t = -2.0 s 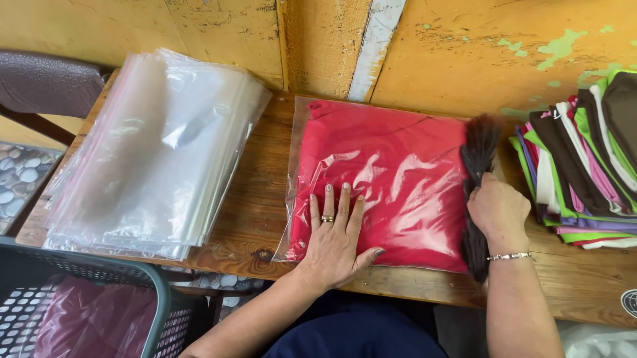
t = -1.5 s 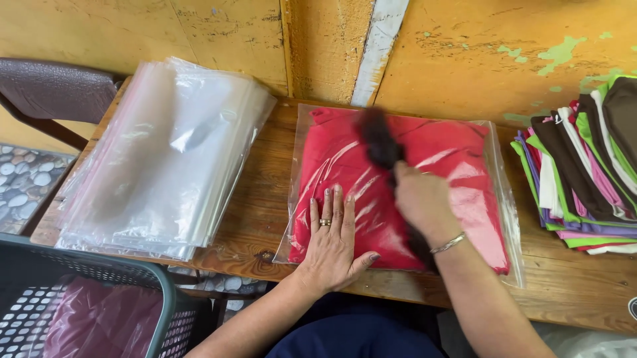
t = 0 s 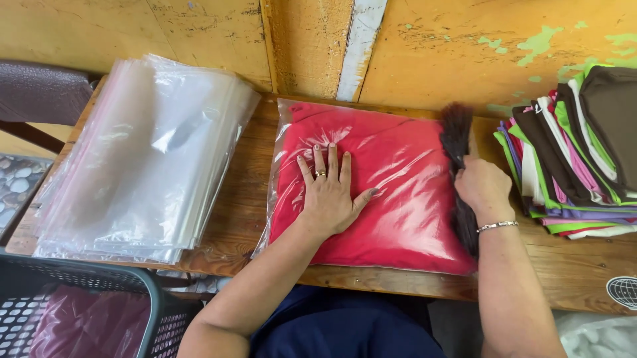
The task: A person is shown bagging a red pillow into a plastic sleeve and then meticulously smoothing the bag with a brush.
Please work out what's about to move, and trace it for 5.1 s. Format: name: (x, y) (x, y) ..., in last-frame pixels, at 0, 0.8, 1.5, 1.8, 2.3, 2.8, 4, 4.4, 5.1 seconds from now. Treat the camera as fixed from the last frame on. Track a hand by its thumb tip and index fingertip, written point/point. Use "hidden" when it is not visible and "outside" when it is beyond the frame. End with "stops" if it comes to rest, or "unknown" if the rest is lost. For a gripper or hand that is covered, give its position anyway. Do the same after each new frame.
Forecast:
dark feather brush: (462, 179) (379, 196) (369, 213) (476, 205) (350, 204) (402, 196) (374, 179) (428, 202) (357, 152)
left hand: (376, 189)/(346, 154) (371, 186)/(333, 140) (367, 188)/(337, 141) (365, 185)/(340, 142) (356, 183)/(332, 136) (364, 184)/(339, 140) (361, 183)/(333, 138) (362, 185)/(344, 150) (358, 189)/(328, 137)
right hand: (460, 170)/(463, 164) (374, 194)/(376, 188) (374, 226)/(366, 204) (478, 200)/(482, 190) (355, 218)/(351, 200) (401, 198)/(403, 188) (372, 176)/(371, 171) (426, 211)/(424, 195) (361, 155)/(360, 151)

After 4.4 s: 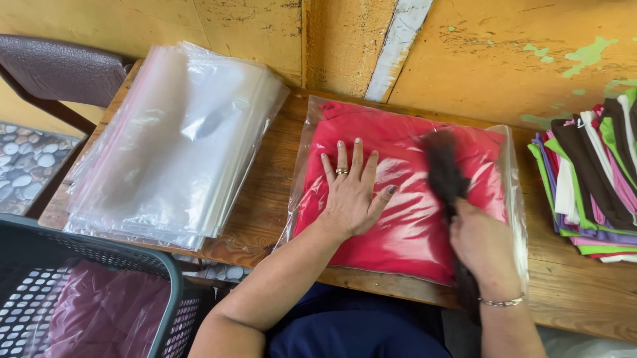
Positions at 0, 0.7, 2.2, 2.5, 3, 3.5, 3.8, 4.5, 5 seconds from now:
dark feather brush: (456, 211) (386, 154) (508, 199) (391, 203) (391, 204) (442, 184) (447, 182) (476, 177) (455, 167)
left hand: (393, 188)/(375, 151) (390, 193)/(362, 137) (394, 188)/(370, 144) (393, 187)/(382, 183) (391, 187)/(363, 139) stops
right hand: (453, 220)/(452, 203) (390, 157)/(389, 153) (512, 256)/(519, 255) (435, 272)/(439, 242) (417, 264)/(416, 231) (452, 242)/(459, 218) (467, 240)/(473, 219) (480, 228)/(483, 216) (463, 217)/(470, 200)

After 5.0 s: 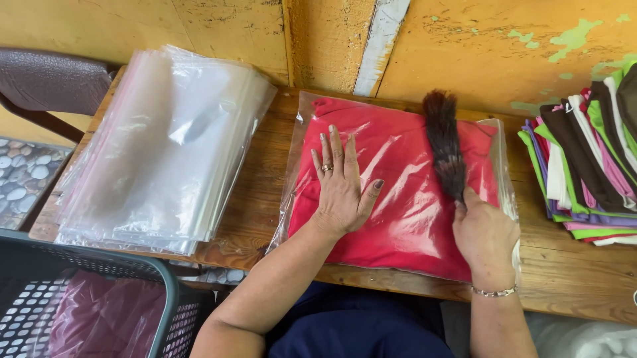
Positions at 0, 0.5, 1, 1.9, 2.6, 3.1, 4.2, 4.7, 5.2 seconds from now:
red pillow in clear plastic bag: (397, 186) (396, 186) (398, 188) (386, 200) stops
dark feather brush: (447, 157) (464, 166) (488, 178) (446, 183) (416, 171) (439, 167) (526, 201) (471, 176) (420, 167)
left hand: (384, 181)/(350, 133) (378, 179)/(350, 134) (384, 182)/(364, 145) (382, 239)/(356, 204) (395, 223)/(373, 177) (397, 224)/(373, 180) (392, 221)/(370, 177) (384, 211)/(357, 159) (367, 215)/(348, 158)
right hand: (457, 206)/(463, 190) (474, 225)/(481, 209) (493, 236)/(497, 218) (471, 254)/(477, 227) (441, 242)/(444, 215) (456, 229)/(460, 206) (527, 251)/(534, 243) (474, 236)/(482, 214) (439, 222)/(445, 198)

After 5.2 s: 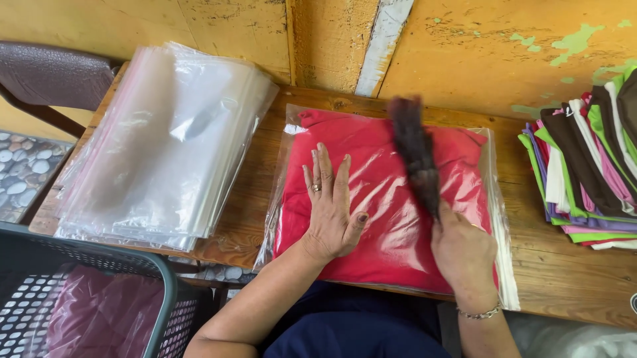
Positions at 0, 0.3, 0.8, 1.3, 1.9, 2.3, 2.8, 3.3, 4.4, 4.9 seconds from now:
red pillow in clear plastic bag: (385, 198) (389, 198) (387, 198) (386, 198) (386, 198) (386, 200) (385, 199) (396, 194) (403, 194) (395, 183)
dark feather brush: (419, 167) (346, 211) (477, 177) (442, 177) (431, 179) (490, 185) (473, 192) (467, 109) (444, 170) (484, 182)
left hand: (365, 213)/(346, 156) (368, 209)/(346, 154) (373, 205)/(352, 157) (372, 201)/(353, 155) (383, 203)/(359, 166) (386, 206)/(358, 169) (381, 201)/(358, 168) (402, 257)/(393, 210) (376, 214)/(365, 169) (408, 221)/(380, 178)
right hand: (436, 223)/(443, 199) (393, 268)/(385, 240) (480, 239)/(489, 219) (453, 236)/(458, 215) (453, 244)/(455, 220) (494, 240)/(499, 232) (467, 239)/(480, 244) (496, 169)/(508, 165) (464, 226)/(469, 204) (486, 236)/(488, 227)

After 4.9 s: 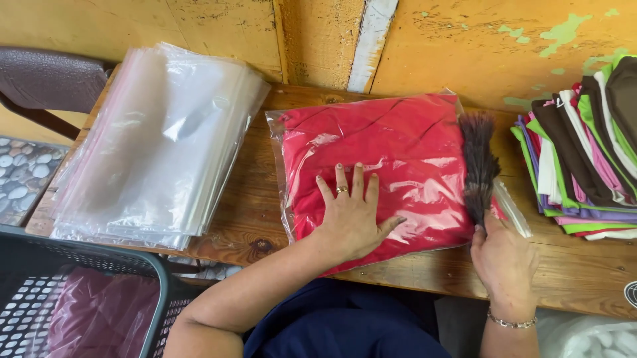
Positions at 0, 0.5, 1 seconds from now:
red pillow in clear plastic bag: (388, 179) (404, 193) (401, 194)
dark feather brush: (479, 176) (388, 172) (409, 167)
left hand: (402, 216)/(374, 174) (391, 256)/(393, 194) (384, 241)/(371, 168)
right hand: (481, 230)/(483, 221) (422, 240)/(421, 214) (426, 222)/(428, 204)

